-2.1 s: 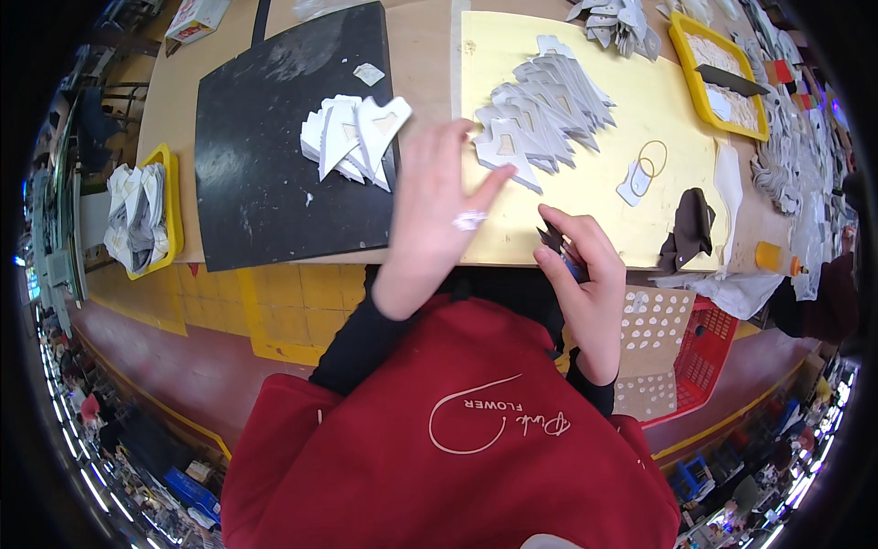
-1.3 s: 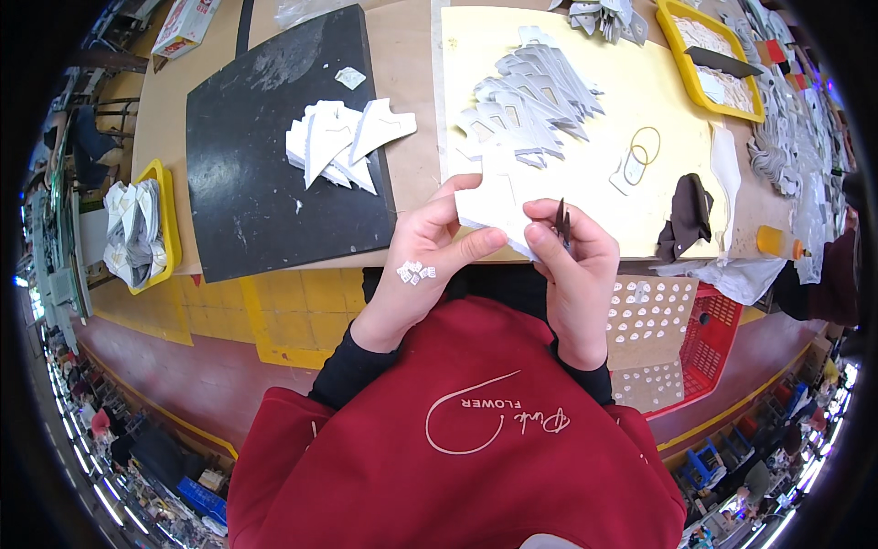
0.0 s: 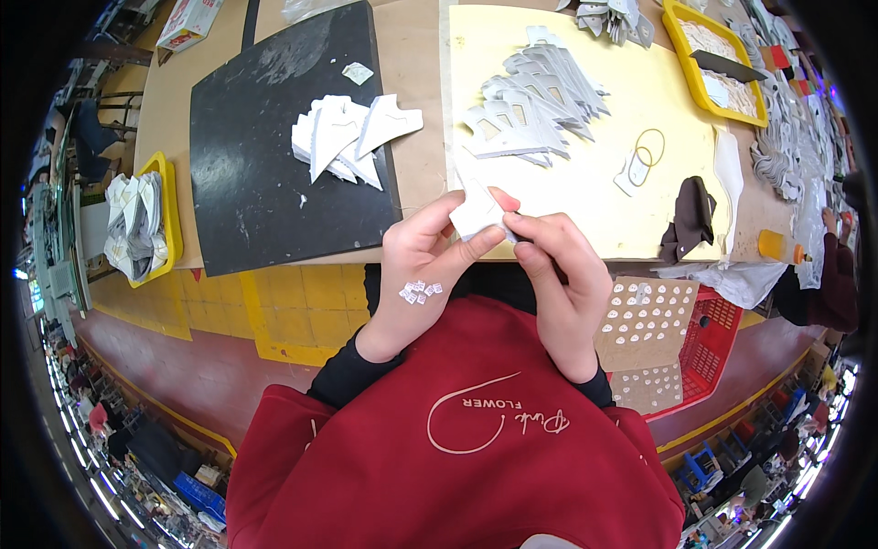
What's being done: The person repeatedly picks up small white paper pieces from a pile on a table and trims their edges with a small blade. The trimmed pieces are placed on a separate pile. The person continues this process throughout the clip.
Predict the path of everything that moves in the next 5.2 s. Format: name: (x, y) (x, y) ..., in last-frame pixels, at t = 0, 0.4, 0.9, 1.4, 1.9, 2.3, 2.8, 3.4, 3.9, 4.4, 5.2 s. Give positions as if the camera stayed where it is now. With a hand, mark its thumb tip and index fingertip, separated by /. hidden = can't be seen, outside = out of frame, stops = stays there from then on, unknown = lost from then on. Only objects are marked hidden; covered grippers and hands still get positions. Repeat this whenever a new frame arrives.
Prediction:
small thread snips with blue handle: (527, 242) (536, 253) (502, 256) (570, 201) (540, 187) (532, 202) (564, 225) (537, 222) (530, 249) (525, 239) (514, 235)
white paper cutout piece: (387, 124) (387, 124) (387, 124) (355, 114) (321, 118) stops
white paper cutout piece: (477, 203) (481, 187) (330, 121) (316, 112) (282, 127) stops
white paper cutout piece: (513, 140) (513, 140) (513, 140) (513, 140) (489, 165) (497, 199) (514, 225) (476, 212) (458, 212) stops
pile of white paper cutouts: (331, 140) (331, 140) (331, 140) (296, 135) (264, 160) stops
left hand: (493, 230)/(496, 200) (484, 207)/(491, 179) (327, 144)/(308, 135) (331, 134)/(333, 107) (476, 175)/(469, 146) (494, 233)/(499, 194) (501, 231)/(501, 196) (501, 243)/(502, 202) (487, 231)/(488, 204) stops
right hand: (516, 246)/(512, 209) (536, 249)/(523, 212) (491, 261)/(475, 216) (546, 197)/(554, 161) (523, 188)/(535, 177) (521, 208)/(521, 180) (532, 228)/(525, 220) (517, 216)/(510, 211) (515, 247)/(506, 212) (514, 252)/(504, 218) (510, 243)/(498, 214)

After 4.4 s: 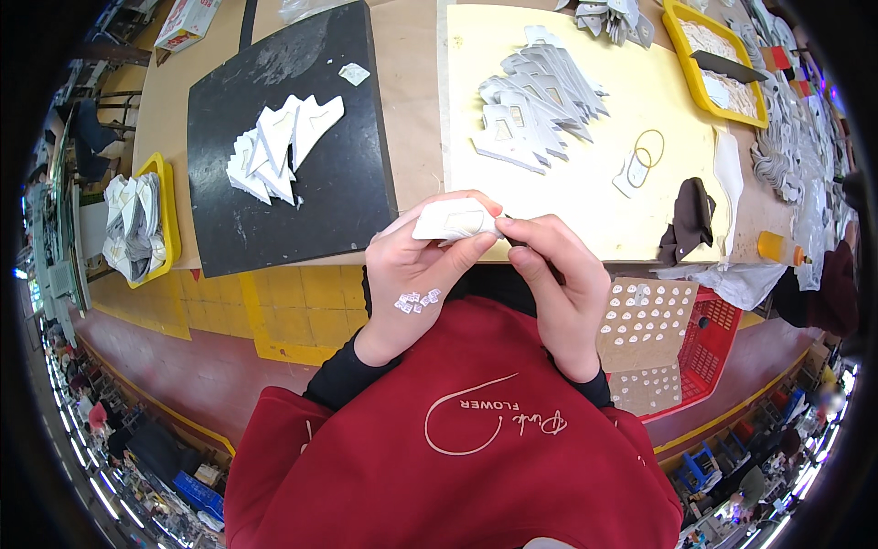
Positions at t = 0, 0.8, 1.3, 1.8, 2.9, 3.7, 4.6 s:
small thread snips with blue handle: (521, 242) (511, 237) (528, 249) hidden (551, 222) (522, 234) (535, 238)
white paper cutout piece: (456, 218) (450, 213) (456, 183) (326, 151) (262, 125) stops
white paper cutout piece: (503, 136) (503, 136) (503, 136) (503, 136) (486, 206) (462, 195) (459, 200)
left hand: (484, 237)/(483, 207) (479, 234)/(484, 203) (468, 208)/(475, 176) (335, 157)/(314, 157) (476, 221)/(480, 200) (483, 222)/(485, 195) (464, 213)/(463, 192)
right hand: (510, 254)/(500, 220) (507, 245)/(494, 216) (536, 249)/(510, 212) (441, 307)/(402, 262) (514, 226)/(518, 184) (513, 243)/(505, 211) (535, 231)/(514, 206)

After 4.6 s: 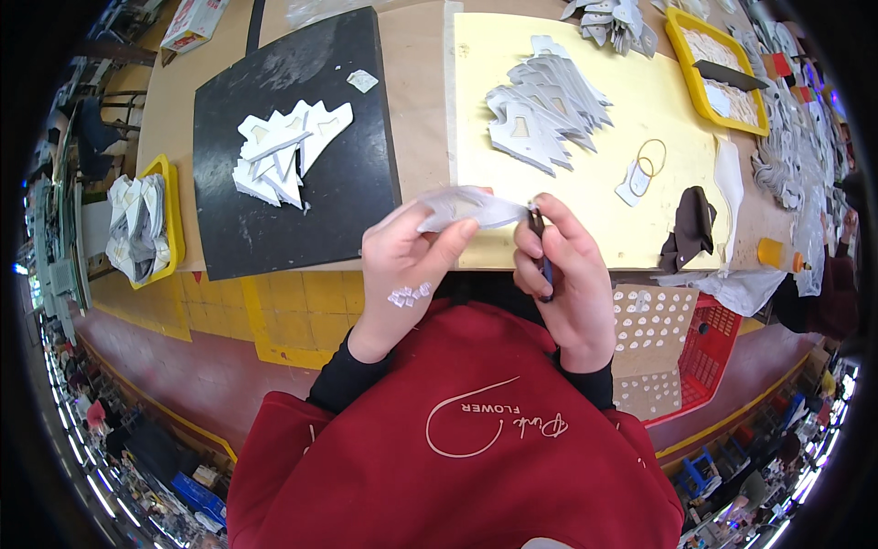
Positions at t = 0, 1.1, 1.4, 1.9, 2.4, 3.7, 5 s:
small thread snips with blue handle: (540, 247) (545, 222) (559, 221) (553, 227) (549, 215) (513, 239) (515, 272)
white paper cutout piece: (466, 209) (305, 155) stops
white paper cutout piece: (521, 132) (507, 173) (494, 182) (493, 209) (475, 223) (458, 223) (292, 152)
left hand: (471, 222)/(470, 200) (492, 197)/(481, 164) (475, 195)/(468, 177) (474, 205)/(471, 183) (499, 244)/(509, 203) (486, 233)/(483, 199) (296, 151)/(268, 140)
right hand: (540, 240)/(521, 215) (518, 217)/(531, 224) (540, 216)/(548, 211) (511, 230)/(511, 225) (521, 216)/(508, 225) (506, 254)/(499, 218) (506, 279)/(494, 239)

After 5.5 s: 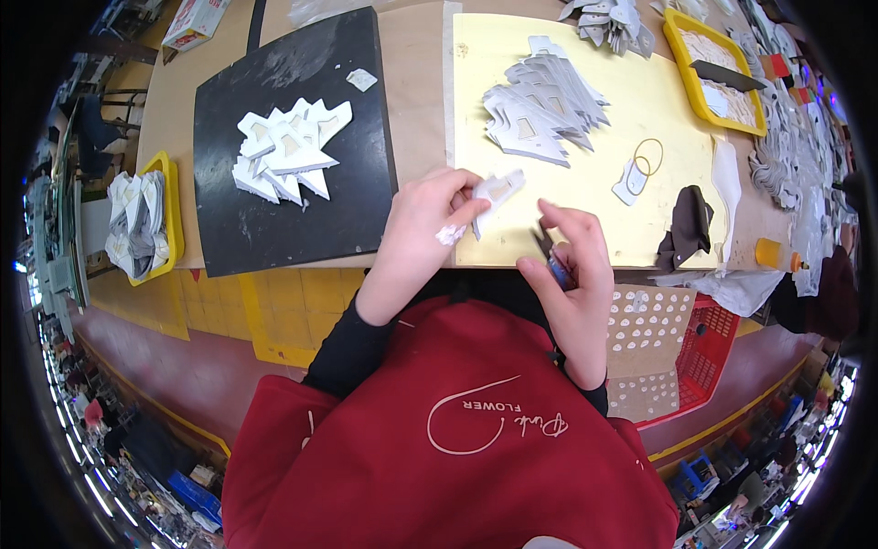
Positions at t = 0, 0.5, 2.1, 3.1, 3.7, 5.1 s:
small thread snips with blue handle: (553, 257) (565, 245) (526, 251) (513, 264) (591, 242) (528, 244)
white paper cutout piece: (495, 192) (508, 226) (482, 219) (481, 174) (527, 236) (486, 222)
left hand: (484, 209)/(475, 183) (514, 249)/(526, 211) (502, 246)/(504, 213) (488, 196)/(483, 172) (509, 255)/(512, 236) (502, 242)/(475, 236)
right hand: (529, 256)/(539, 206) (530, 239)/(553, 198) (518, 266)/(517, 237) (499, 279)/(492, 253) (546, 232)/(578, 173) (517, 254)/(512, 224)

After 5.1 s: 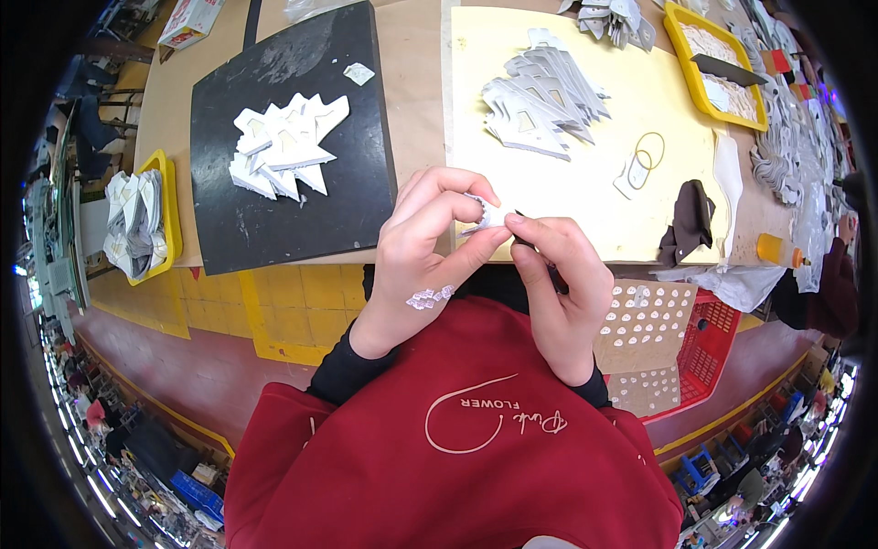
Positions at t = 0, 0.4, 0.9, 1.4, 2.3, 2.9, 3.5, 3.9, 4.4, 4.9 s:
small thread snips with blue handle: (528, 237) (530, 242) (528, 224) (528, 232) (548, 157) (579, 176) (559, 209) (542, 203) (565, 195) (587, 188)
white paper cutout piece: (486, 215) (489, 219) (499, 160) (462, 140) (303, 150) (295, 153) stops
white paper cutout piece: hidden hidden hidden hidden hidden (543, 146) (510, 169) (511, 175) (515, 179) (509, 173)
left hand: (502, 236)/(475, 230) (502, 239)/(477, 230) (476, 192)/(469, 188) (431, 159)/(435, 159) (296, 162)/(284, 186) (466, 183)/(456, 158) (499, 193)/(494, 195) (496, 196)/(484, 195) (506, 201)/(494, 198) (491, 195)/(482, 195)
right hand: (517, 248)/(512, 217) (519, 252)/(513, 222) (521, 253)/(513, 219) (478, 240)/(497, 181) (515, 158)/(524, 163) (555, 163)/(565, 158) (524, 201)/(531, 165) (532, 205)/(527, 160) (539, 207)/(528, 176) (561, 204)/(590, 147)

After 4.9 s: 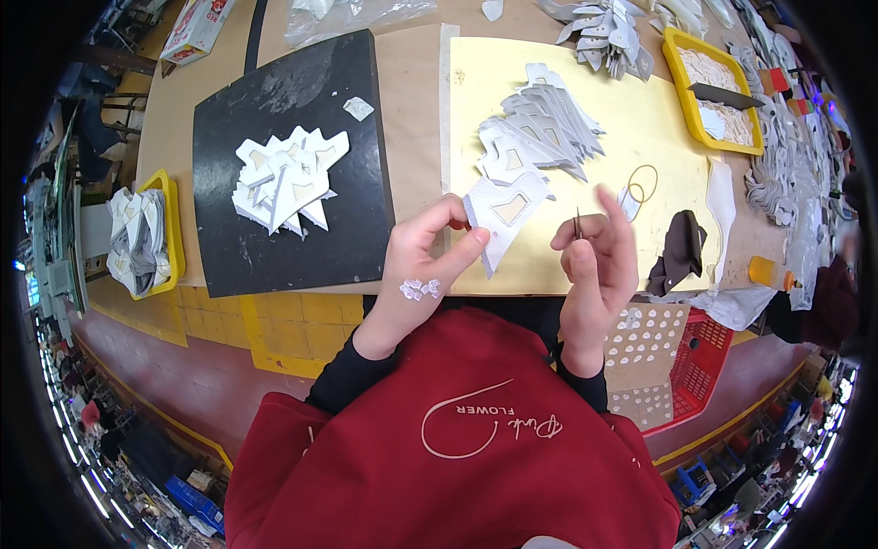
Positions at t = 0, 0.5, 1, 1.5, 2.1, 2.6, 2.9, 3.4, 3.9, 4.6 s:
small thread snips with blue handle: (578, 231) (549, 235) (537, 267) (532, 267) (522, 258) (532, 272) (532, 271) (517, 258) (527, 277) (533, 264)
white paper cutout piece: (503, 213) (498, 228) (495, 243) (484, 244) (479, 244) (482, 245) (482, 244) (486, 246) (480, 229) (485, 241)
left hand: (486, 234)/(477, 233) (502, 254)/(504, 235) (496, 248)/(483, 244) (495, 255)/(471, 251) (492, 255)/(467, 252) (493, 257)/(470, 254) (491, 256)/(468, 254) (493, 257)/(470, 255) (484, 228)/(466, 228) (486, 250)/(465, 248)
right hand: (552, 246)/(582, 191) (520, 235)/(511, 206) (509, 264)/(515, 212) (511, 266)/(511, 230) (507, 267)/(501, 238) (515, 271)/(501, 244) (514, 270)/(501, 241) (515, 264)/(502, 242) (502, 286)/(494, 266) (516, 264)/(513, 229)

